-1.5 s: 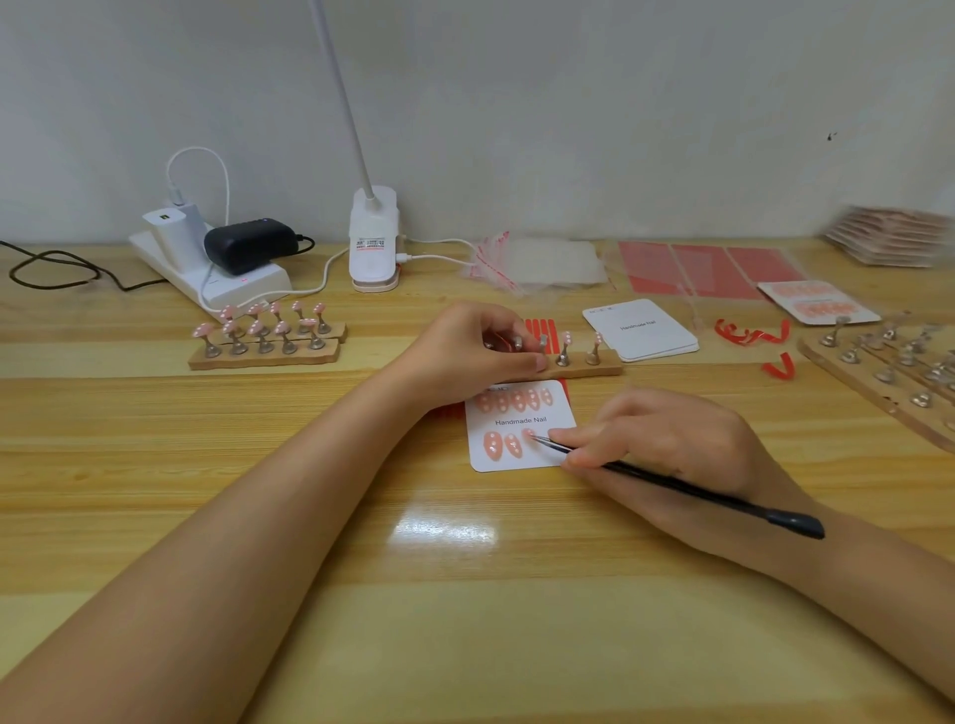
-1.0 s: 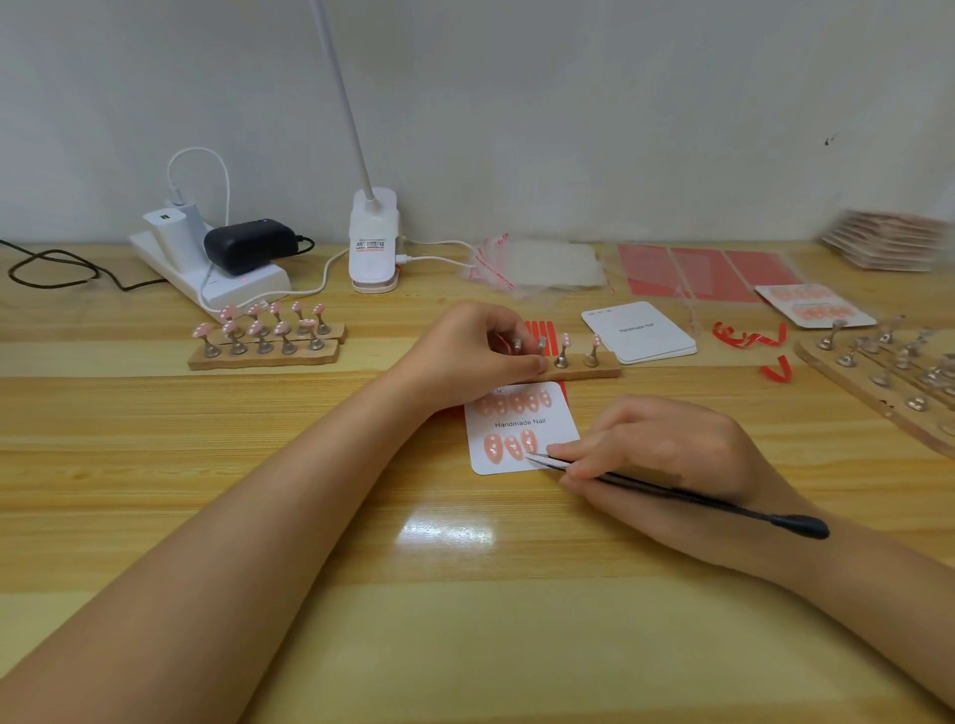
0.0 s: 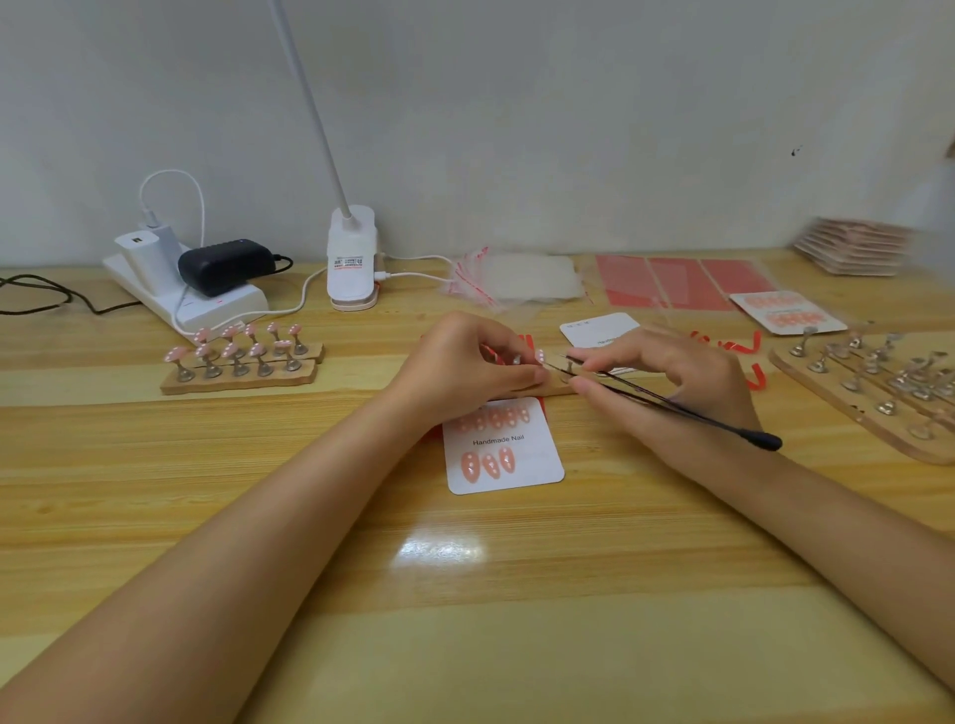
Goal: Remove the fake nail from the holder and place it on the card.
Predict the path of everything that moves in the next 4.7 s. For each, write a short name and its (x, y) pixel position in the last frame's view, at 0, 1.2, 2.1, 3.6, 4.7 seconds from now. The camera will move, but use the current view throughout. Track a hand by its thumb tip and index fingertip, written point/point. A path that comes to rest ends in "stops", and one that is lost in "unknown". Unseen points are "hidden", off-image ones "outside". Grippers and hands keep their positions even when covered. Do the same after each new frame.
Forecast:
black tweezers: (664, 405) (658, 397) (702, 476) (713, 395) (692, 401)
pink dotted fake nail: (540, 355) (540, 357) (536, 427) (523, 461) (523, 461)
left hand: (550, 374)/(546, 368) (551, 372)/(542, 375) (554, 372)/(542, 375) (553, 373)/(543, 368) (583, 371)/(576, 369)
right hand: (574, 383)/(573, 371) (568, 382)/(568, 376) (579, 450)/(572, 449) (613, 374)/(621, 364) (602, 385)/(601, 378)

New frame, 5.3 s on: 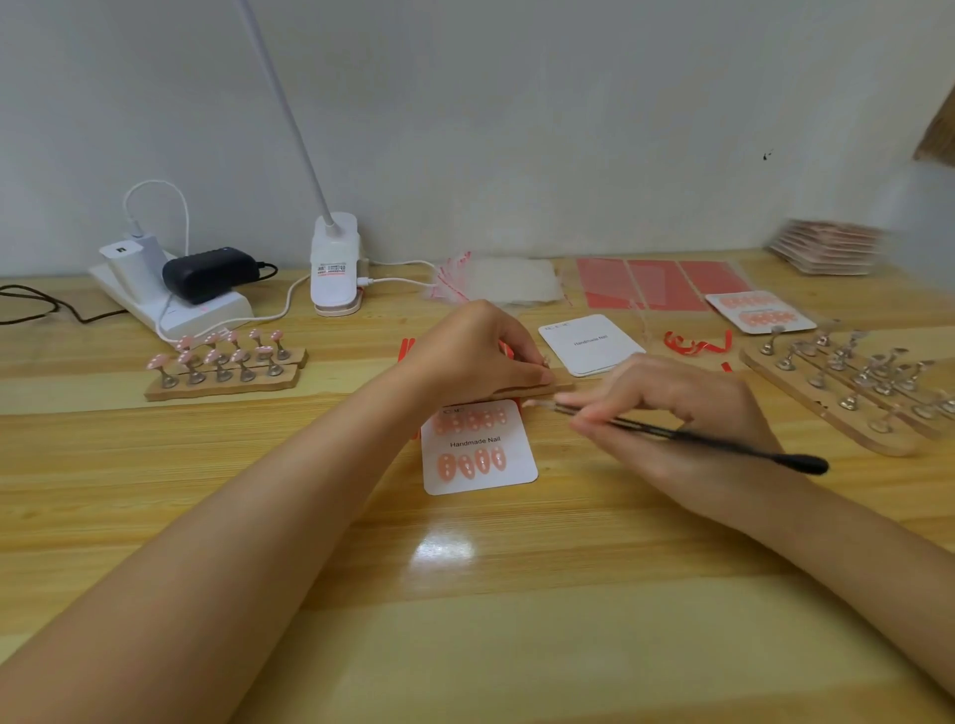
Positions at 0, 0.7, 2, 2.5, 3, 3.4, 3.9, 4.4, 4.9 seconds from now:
black tweezers: (683, 436) (651, 491) (685, 429) (613, 420) (631, 418) (641, 437) (625, 428) (618, 443) (619, 448)
white Handmade Nail card: (476, 445) (476, 445) (472, 448) (478, 455) (482, 462) (472, 405) (500, 455) (494, 469) (497, 474)
pink dotted fake nail: (482, 460) (482, 460) (482, 460) (481, 473) (470, 479) (453, 424) (476, 464) (461, 475) (465, 478)
pink dotted fake nail: (498, 458) (498, 458) (498, 458) (498, 472) (488, 486) (466, 440) (484, 483) (468, 496) (470, 498)
small pink dotted fake nail: (530, 403) (514, 454) (504, 464) (508, 475) (498, 494) (465, 456) (479, 502) (459, 517) (461, 519)
pink dotted fake nail: (466, 466) (466, 466) (466, 466) (464, 475) (452, 475) (439, 411) (466, 446) (455, 456) (459, 458)
left hand: (556, 372)/(548, 376) (565, 375)/(549, 365) (446, 489)/(452, 403) (449, 500)/(455, 427) (442, 484)/(458, 387) (435, 428)/(455, 357) (459, 451)/(486, 393) (464, 426)/(487, 431) (461, 425)/(487, 437)
right hand: (568, 419)/(568, 416) (548, 462)/(550, 464) (604, 345)/(554, 360) (523, 425)/(532, 400) (537, 431)/(560, 407) (534, 411)/(565, 404) (531, 395)/(519, 388) (512, 433)/(546, 435) (532, 444)/(557, 437)

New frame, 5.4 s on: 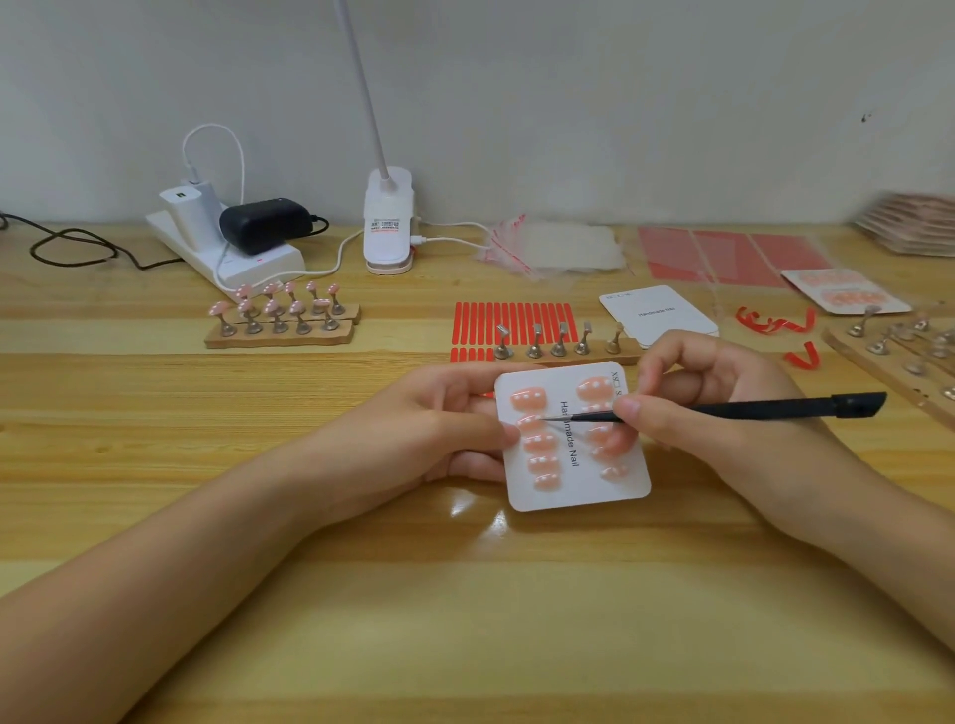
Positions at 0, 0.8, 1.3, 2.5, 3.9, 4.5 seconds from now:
black tweezers: (713, 411) (704, 421) (715, 408) (714, 417) (701, 423) (774, 389)
left hand: (519, 443)/(568, 381) (526, 449)/(569, 392) (524, 447)/(577, 390) (514, 447)/(566, 392) (534, 413)/(567, 401) (531, 426)/(562, 406)
right hand: (600, 406)/(642, 405) (610, 422)/(627, 410) (596, 404)/(642, 401) (632, 409)/(650, 399) (620, 416)/(634, 405) (675, 335)/(690, 345)

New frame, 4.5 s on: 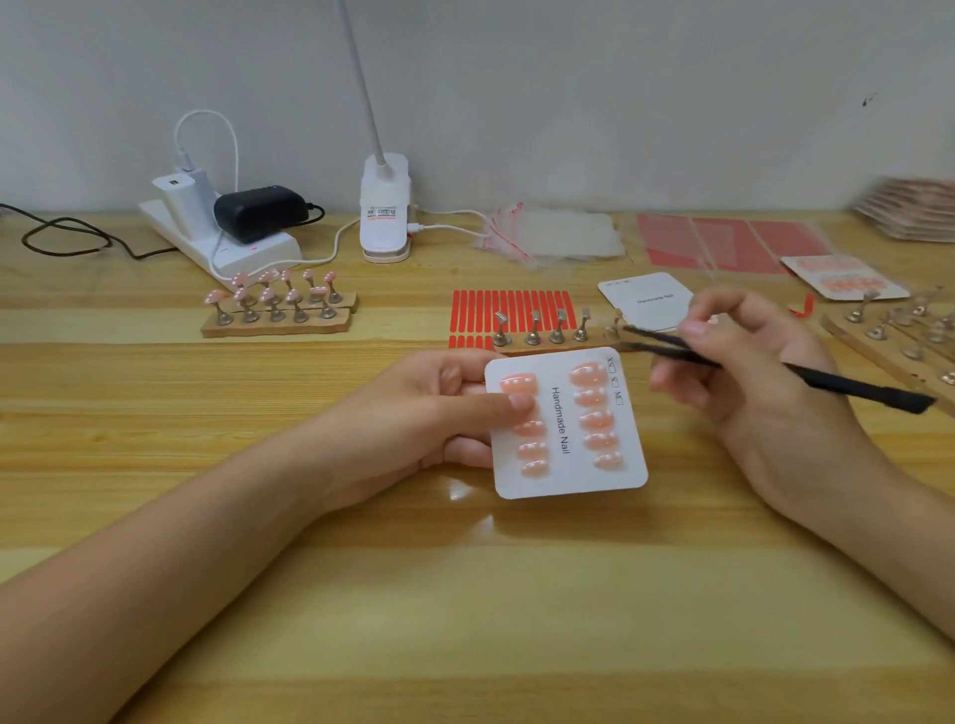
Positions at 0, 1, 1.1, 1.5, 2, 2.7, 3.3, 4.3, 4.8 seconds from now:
black tweezers: (773, 372) (735, 381) (795, 363) (751, 384) (742, 386) (731, 375) (721, 383) (755, 383) (779, 372)
white Handmade Nail card: (566, 422) (575, 384) (573, 387) (572, 389) (574, 386) (573, 387) (574, 384) (566, 390) (568, 392)
pink dotted fake nail: (528, 428) (540, 390) (539, 390) (539, 392) (544, 390) (546, 376) (544, 389) (533, 395) (537, 398)
pink dotted fake nail: (531, 449) (543, 411) (542, 411) (542, 411) (544, 410) (545, 410) (546, 408) (534, 415) (537, 418)
small pink dotted fake nail: (534, 469) (543, 429) (542, 429) (542, 429) (545, 429) (546, 428) (547, 426) (536, 434) (538, 436)
pink dotted fake nail: (524, 408) (538, 369) (536, 369) (536, 371) (538, 369) (535, 370) (538, 369) (529, 375) (531, 377)
left hand: (530, 411)/(561, 391) (532, 414)/(563, 370) (530, 417)/(561, 372) (525, 414)/(558, 379) (528, 409)/(559, 381) (528, 411)/(559, 381) (528, 409)/(560, 378) (538, 402)/(558, 377) (540, 402)/(559, 362)
right hand: (674, 318)/(690, 328) (640, 349)/(653, 355) (722, 261)/(681, 315) (680, 329)/(626, 375) (662, 330)/(630, 384) (691, 308)/(642, 364) (666, 317)/(624, 377) (681, 299)/(645, 374) (693, 287)/(670, 348)

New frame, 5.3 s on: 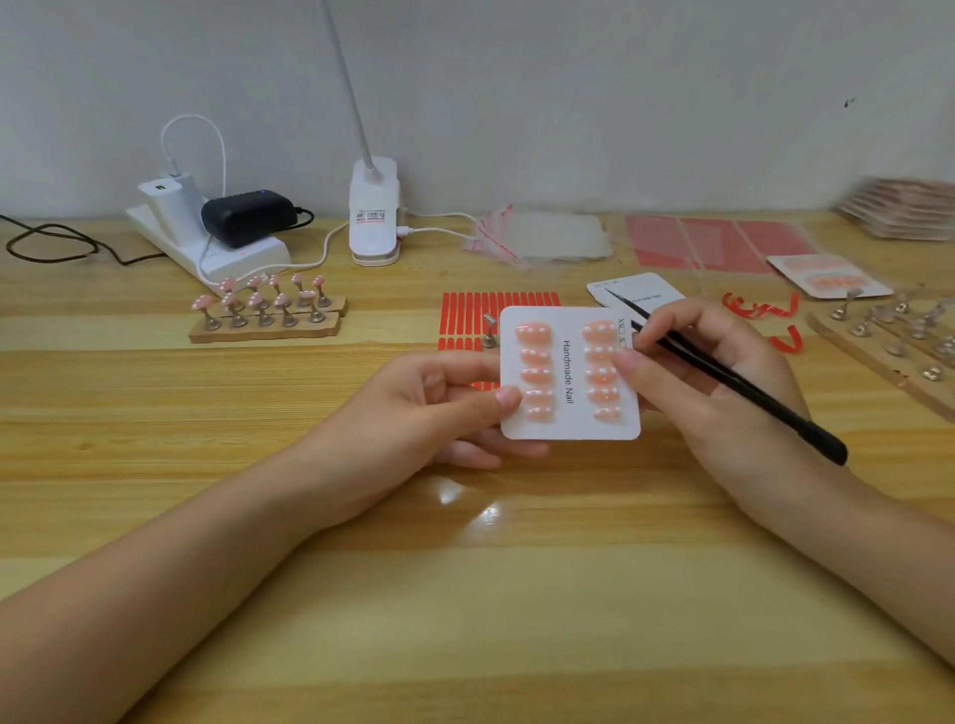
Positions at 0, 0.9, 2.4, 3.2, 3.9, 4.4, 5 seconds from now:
black tweezers: (728, 376) (719, 386) (701, 393) (699, 400) (711, 383) (722, 376) (721, 384)
white Handmade Nail card: (569, 373) (556, 367) (556, 366) (545, 363) (551, 367) (555, 358) (547, 357)
pink dotted fake nail: (537, 375) (526, 373) (525, 371) (515, 368) (517, 373) (524, 364) (518, 363)
pink dotted fake nail: (539, 394) (531, 392) (525, 389) (520, 386) (522, 390) (527, 382) (523, 381)
small pink dotted fake nail: (540, 412) (532, 407) (531, 406) (521, 403) (523, 407) (530, 399) (526, 396)
pink dotted fake nail: (536, 355) (523, 353) (522, 352) (512, 349) (514, 354) (521, 346) (515, 343)
left hand: (526, 402)/(562, 386) (518, 397)/(546, 386) (512, 396)/(544, 388) (527, 381)/(538, 374) (532, 395)/(540, 377) (521, 400)/(553, 379) (516, 396)/(542, 374)
right hand: (605, 357)/(635, 348) (644, 336)/(615, 355) (626, 341)/(600, 351) (605, 343)/(589, 371) (608, 356)/(637, 362) (649, 318)/(657, 336) (646, 329)/(636, 361)

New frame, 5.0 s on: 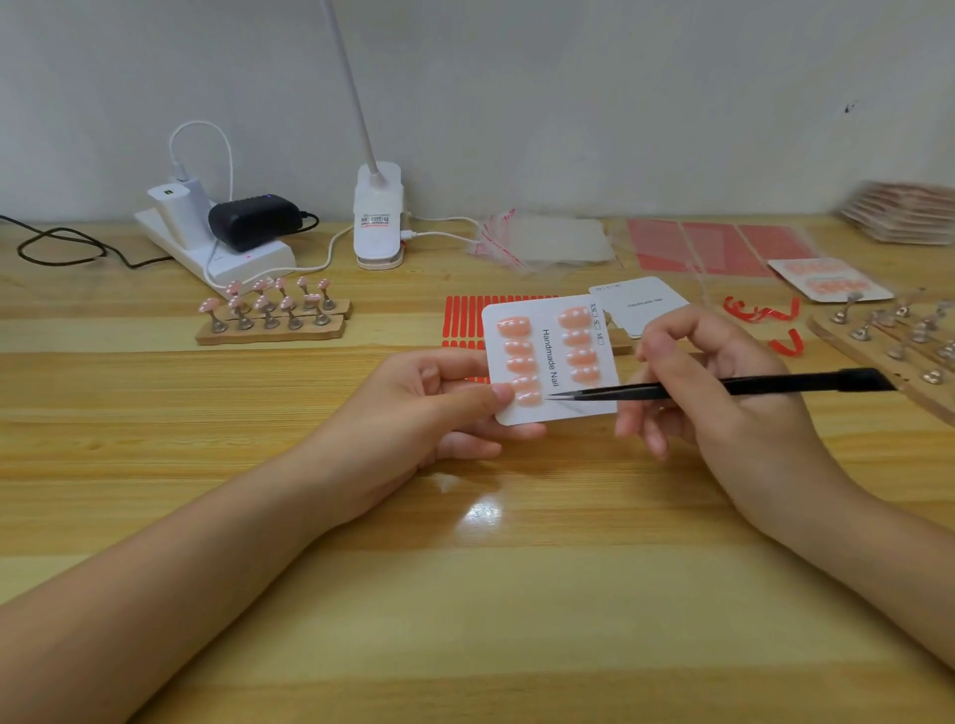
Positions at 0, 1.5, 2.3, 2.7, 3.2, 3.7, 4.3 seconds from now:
black tweezers: (721, 387) (698, 388) (705, 387) (777, 366) (705, 384) (683, 389) (696, 365)
white Handmade Nail card: (549, 360) (549, 357) (544, 352) (541, 352) (543, 360) (570, 439) (571, 438)
pink dotted fake nail: (521, 366) (520, 364) (515, 363) (510, 364) (520, 379) (573, 471) (576, 459)
pink dotted fake nail: (525, 384) (525, 382) (520, 379) (513, 382) (529, 398) (594, 472) (596, 457)
small pink dotted fake nail: (528, 399) (526, 397) (523, 397) (518, 400) (537, 412) (616, 471) (614, 456)
pink dotted fake nail: (518, 346) (516, 346) (511, 343) (506, 345) (511, 364) (551, 470) (557, 462)
left hand: (518, 399)/(544, 377) (519, 396)/(544, 377) (534, 397)/(540, 370) (531, 401)/(537, 368) (553, 422)/(557, 393) (567, 441)/(548, 316) (555, 484)/(560, 362)
right hand: (647, 333)/(637, 364) (638, 330)/(607, 358) (630, 312)/(612, 354) (742, 268)/(672, 352) (601, 367)/(641, 359) (591, 368)/(624, 372) (632, 337)/(648, 344)

